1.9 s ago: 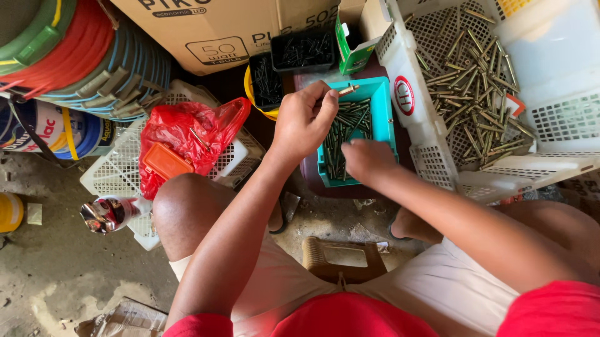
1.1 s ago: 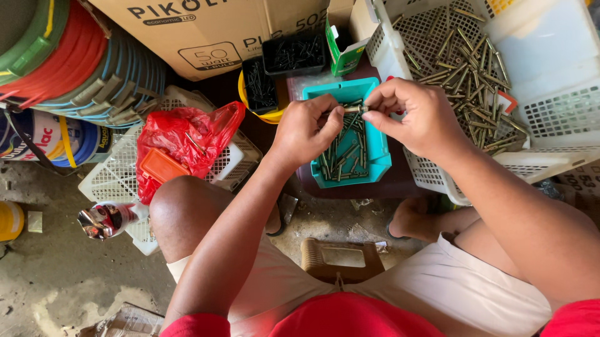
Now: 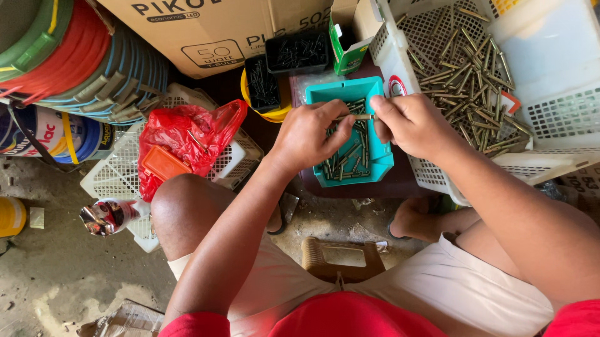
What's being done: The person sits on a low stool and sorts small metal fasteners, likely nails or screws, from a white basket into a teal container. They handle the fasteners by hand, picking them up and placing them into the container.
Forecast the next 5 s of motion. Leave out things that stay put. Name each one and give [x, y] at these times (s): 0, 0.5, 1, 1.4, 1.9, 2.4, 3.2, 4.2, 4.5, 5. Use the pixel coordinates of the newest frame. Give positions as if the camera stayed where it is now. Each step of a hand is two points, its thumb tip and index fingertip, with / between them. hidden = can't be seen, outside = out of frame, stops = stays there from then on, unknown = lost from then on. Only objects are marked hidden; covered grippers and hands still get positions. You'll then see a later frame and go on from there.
brass-coloured anchor bolt: [362, 117] [361, 112] [364, 104] [365, 103] [367, 104] [373, 103] [373, 95] hidden hidden hidden
left hand: [352, 119]/[346, 118] [353, 116]/[345, 115] [357, 110]/[349, 108] [361, 107]/[353, 105] [363, 108]/[356, 107] [363, 108]/[358, 107] [361, 104]/[358, 98] [333, 97]/[332, 93] [333, 103]/[330, 100] [325, 112]/[327, 105]
right hand: [373, 95]/[382, 140] [377, 90]/[380, 125] [378, 92]/[380, 100] [380, 91]/[383, 105] [380, 93]/[390, 112] [384, 82]/[392, 121] [388, 84]/[392, 98] [341, 146]/[347, 152] [342, 143]/[348, 148] [346, 101]/[346, 97]

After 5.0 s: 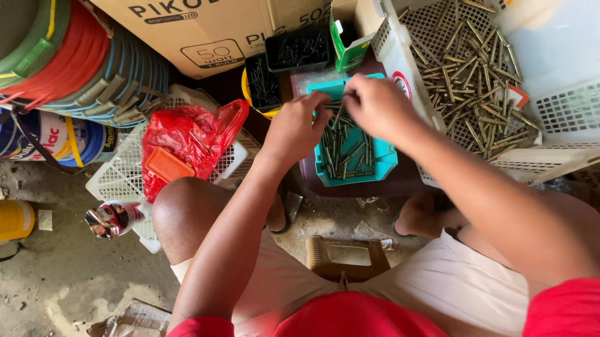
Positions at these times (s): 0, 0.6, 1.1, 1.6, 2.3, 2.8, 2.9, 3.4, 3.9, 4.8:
long threaded metal bolt: hidden [331, 83] [329, 81] [328, 76] stops
left hand: [327, 110]/[330, 103] [325, 109]/[332, 99] [323, 106]/[334, 100] [323, 103]/[332, 97] stops
right hand: [349, 98]/[349, 95] [349, 93]/[346, 96] [345, 117]/[345, 118] [343, 128]/[339, 128] [343, 166]/[350, 167] [339, 150]/[350, 160] [338, 150]/[348, 161] [339, 139]/[339, 140] [332, 143]/[334, 140] [338, 138]/[334, 133]

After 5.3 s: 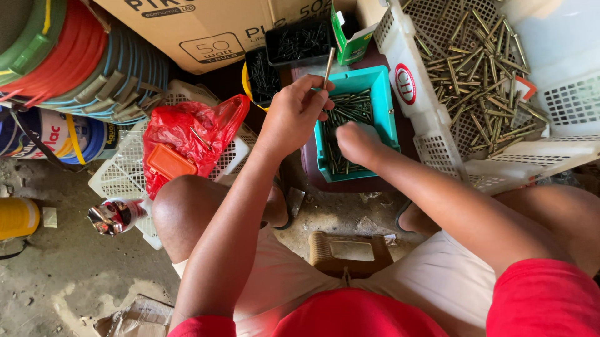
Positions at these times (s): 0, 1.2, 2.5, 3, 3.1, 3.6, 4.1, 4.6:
long threaded metal bolt: [328, 69] [327, 67] [326, 67] [335, 75] [343, 82] [369, 96] stops
metal anchor sleeve: hidden hidden hidden [390, 91] [396, 75] [403, 66] [399, 71] [400, 66]
left hand: [321, 95]/[331, 89] [322, 94]/[331, 89] [323, 94]/[334, 88] [328, 97]/[336, 97] [334, 102]/[344, 101] [358, 114]/[366, 110] [359, 113]/[365, 107] [360, 113]/[361, 108]
right hand: [342, 138]/[343, 142] [336, 123]/[331, 115] [346, 164]/[346, 175] [392, 98]/[384, 91] [398, 81]/[390, 72] [407, 69]/[394, 60] [401, 78]/[392, 68] [408, 69]/[403, 51]

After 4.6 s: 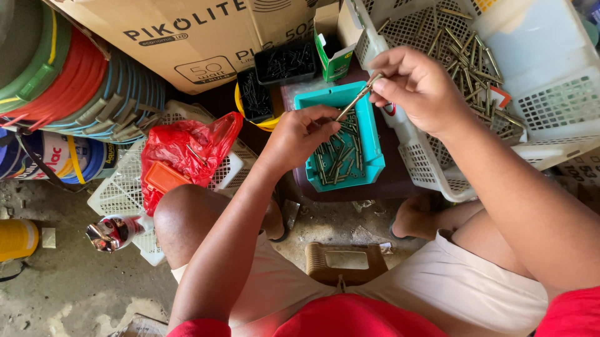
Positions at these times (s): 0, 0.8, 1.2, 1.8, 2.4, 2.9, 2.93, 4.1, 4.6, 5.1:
long threaded metal bolt: [349, 107] [337, 106] [304, 85] [298, 81] [315, 88] [305, 83] [305, 83] [299, 80] [302, 81] [305, 84]
left hand: [339, 125]/[340, 121] [334, 116]/[342, 100] [307, 97]/[313, 98] [301, 96]/[309, 97] [313, 104]/[322, 105] [304, 100]/[314, 97] [304, 100]/[314, 96] [299, 99]/[309, 97] [301, 99]/[312, 98] [304, 102]/[314, 101]
right hand: [378, 85]/[373, 69] [333, 124]/[340, 125] [347, 147]/[351, 149] [332, 143]/[341, 142] [352, 112]/[348, 100] [339, 122]/[340, 115] [338, 122]/[339, 115] [332, 153]/[338, 152] [339, 161]/[339, 166] [325, 120]/[330, 130]

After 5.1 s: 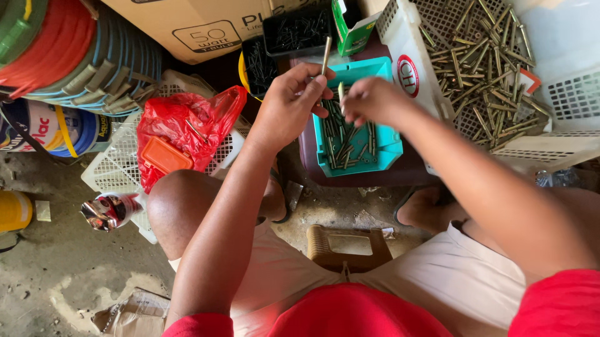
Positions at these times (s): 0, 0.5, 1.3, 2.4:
long threaded metal bolt: [325, 58] [357, 82] [357, 85] [366, 74]
metal anchor sleeve: [341, 97] [395, 48] [361, 80] hidden
left hand: [323, 79]/[334, 78] [348, 100]/[358, 101] [344, 105]/[355, 90] [359, 91]/[365, 90]
right hand: [341, 100]/[344, 111] [391, 58]/[390, 57] [355, 94]/[357, 87] [404, 134]/[398, 119]

